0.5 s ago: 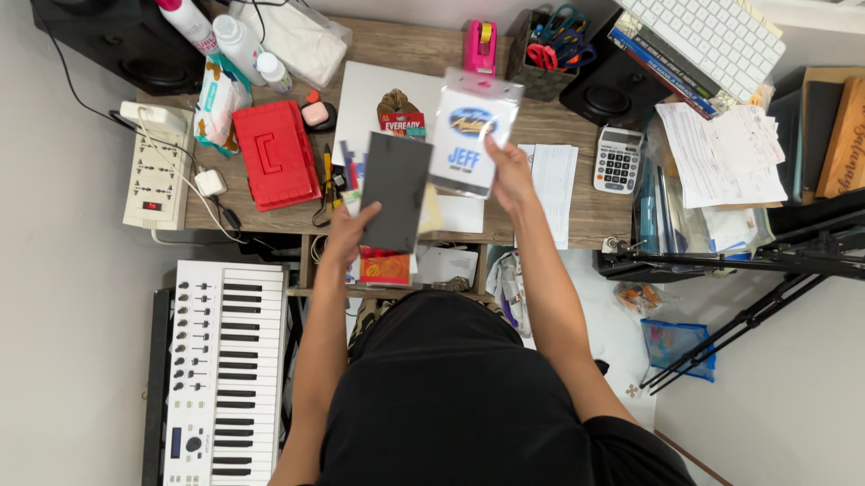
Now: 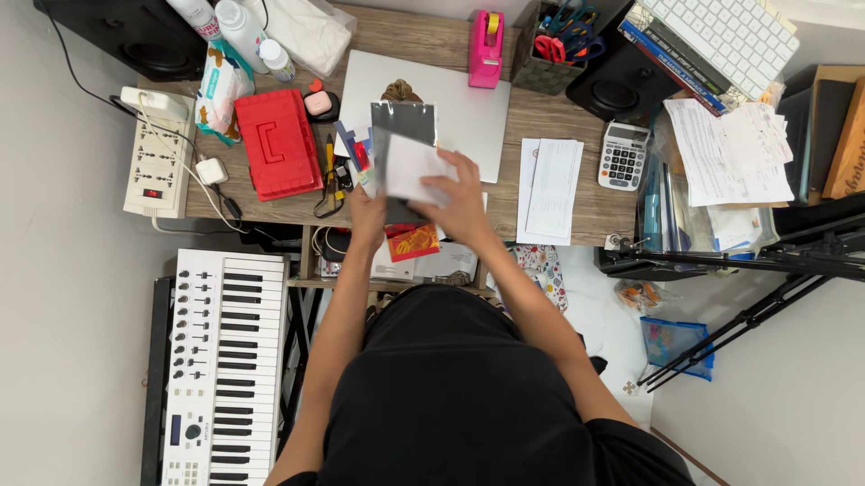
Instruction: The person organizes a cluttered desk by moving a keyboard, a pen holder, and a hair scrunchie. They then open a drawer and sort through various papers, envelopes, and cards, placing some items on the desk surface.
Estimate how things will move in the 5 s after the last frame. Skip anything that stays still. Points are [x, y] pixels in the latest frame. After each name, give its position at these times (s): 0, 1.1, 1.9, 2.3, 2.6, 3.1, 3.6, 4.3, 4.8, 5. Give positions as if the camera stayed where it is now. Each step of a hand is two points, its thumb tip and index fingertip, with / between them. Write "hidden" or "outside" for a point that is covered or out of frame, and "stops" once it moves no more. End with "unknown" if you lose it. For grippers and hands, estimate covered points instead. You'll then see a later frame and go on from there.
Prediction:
stack of papers and red envelopes: [392, 216] [400, 220] [391, 208] [387, 206] [392, 207] [384, 189] [385, 187] [369, 206] [399, 218] [405, 223]
black-backed Starbucks sticker sheet: [403, 132] [408, 171] [419, 173] [431, 166] [459, 176] [446, 180] [454, 176] [474, 155] [424, 165] hidden
white card with blue header: hidden hidden [381, 154] [386, 161] [396, 179] [402, 181] [394, 186] [384, 193] [391, 193] [416, 203]
cream envelope packet with barcode: hidden [452, 179] hidden hidden hidden hidden hidden [416, 189] [425, 185] [456, 208]
left hand: [389, 186]/[389, 173] [395, 189]/[397, 180] [405, 189]/[400, 181] [395, 189]/[397, 181] [384, 186]/[382, 178] [398, 192]/[394, 187] [379, 210]/[384, 193] [373, 202]/[370, 192] [382, 200]/[392, 191] [403, 205]/[405, 197]
right hand: [415, 205]/[425, 184] [449, 200]/[442, 181] [440, 182]/[456, 151] [452, 173]/[460, 158] [489, 173]/[501, 173] [480, 195]/[471, 193] [494, 192]/[483, 183] [497, 171]/[490, 160] [442, 197]/[430, 188] [429, 173]/[431, 147]

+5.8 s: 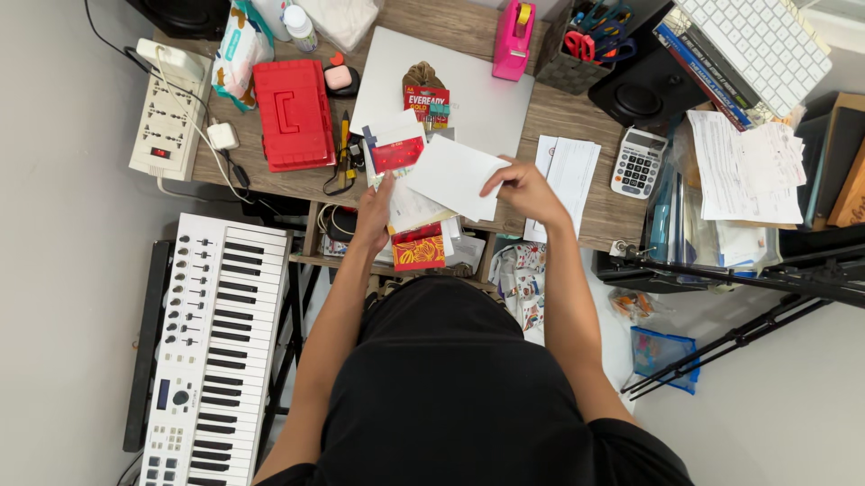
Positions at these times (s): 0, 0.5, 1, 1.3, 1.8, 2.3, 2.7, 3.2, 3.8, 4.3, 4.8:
stack of papers and red envelopes: [406, 197] [401, 197] [367, 189] [374, 183] [399, 198] [390, 183] [400, 212] [414, 219] [419, 213] [424, 210] [396, 187]
black-backed Starbucks sticker sheet: hidden hidden [382, 135] [395, 127] [428, 147] [420, 142] [421, 135] [421, 127] [422, 115] [433, 113] [416, 103]
white card with blue header: [456, 177] [439, 176] [476, 194] [468, 200] [471, 216] [471, 216] [471, 216] hidden hidden hidden hidden
cream envelope packet with barcode: [416, 211] [410, 211] [386, 189] [389, 184] [411, 198] [427, 193] [432, 176] [421, 163] [403, 157] [416, 159] [429, 160]
left hand: [390, 175]/[404, 177] [402, 184]/[399, 175] [350, 179]/[355, 175] [354, 174]/[364, 174] [382, 180]/[390, 177] [368, 177]/[386, 173] [380, 188]/[393, 183] [366, 176]/[408, 176] [381, 169]/[397, 169] [399, 174]/[412, 173] [378, 172]/[393, 170]
right hand: [492, 194]/[481, 193] [456, 198]/[467, 182] [494, 203]/[502, 169] [482, 209]/[505, 177] [449, 188]/[458, 159] [462, 189]/[466, 177] [469, 177]/[477, 167] [445, 203]/[447, 206] [453, 189]/[458, 178] [462, 178]/[480, 169] [477, 177]/[484, 176]

